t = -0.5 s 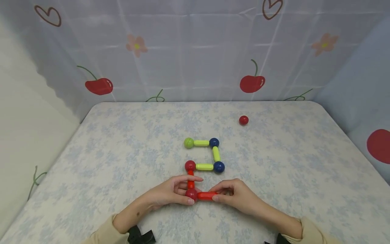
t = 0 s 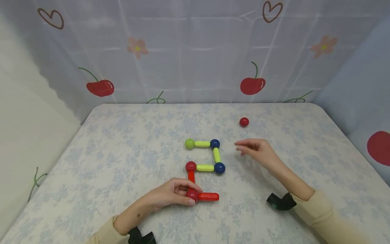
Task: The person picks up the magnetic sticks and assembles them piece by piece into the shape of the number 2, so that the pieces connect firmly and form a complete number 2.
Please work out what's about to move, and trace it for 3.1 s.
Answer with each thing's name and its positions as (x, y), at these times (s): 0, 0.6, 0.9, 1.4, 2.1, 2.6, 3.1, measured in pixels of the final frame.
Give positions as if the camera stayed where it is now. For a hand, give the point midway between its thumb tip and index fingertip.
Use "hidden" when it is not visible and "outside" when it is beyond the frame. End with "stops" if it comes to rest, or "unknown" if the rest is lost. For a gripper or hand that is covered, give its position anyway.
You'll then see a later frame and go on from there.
red magnetic ball: (244, 122) (244, 122) (244, 129) (228, 174) (224, 189) (221, 191) (222, 194)
left hand: (200, 197) (199, 197) (199, 196) (199, 190) (199, 184) (197, 189) (196, 191)
right hand: (238, 146) (245, 121) (244, 127) (230, 173) (223, 189) (221, 188) (221, 174)

